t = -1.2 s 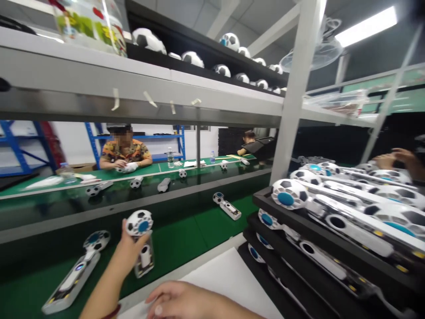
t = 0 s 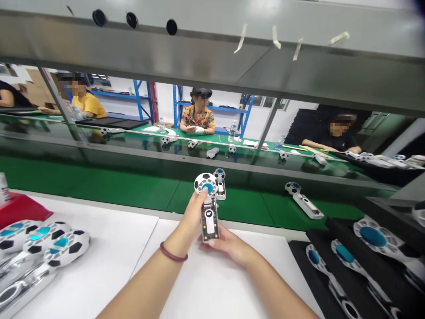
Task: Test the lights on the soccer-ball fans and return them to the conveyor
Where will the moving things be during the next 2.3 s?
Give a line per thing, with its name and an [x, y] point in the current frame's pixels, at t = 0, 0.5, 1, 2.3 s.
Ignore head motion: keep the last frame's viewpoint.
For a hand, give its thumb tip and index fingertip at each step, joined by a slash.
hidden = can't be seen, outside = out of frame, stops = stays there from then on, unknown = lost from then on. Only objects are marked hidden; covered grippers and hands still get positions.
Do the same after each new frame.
left hand: [206, 187]/[209, 192] [216, 218]/[214, 208] [217, 220]/[215, 210] [217, 222]/[213, 210]

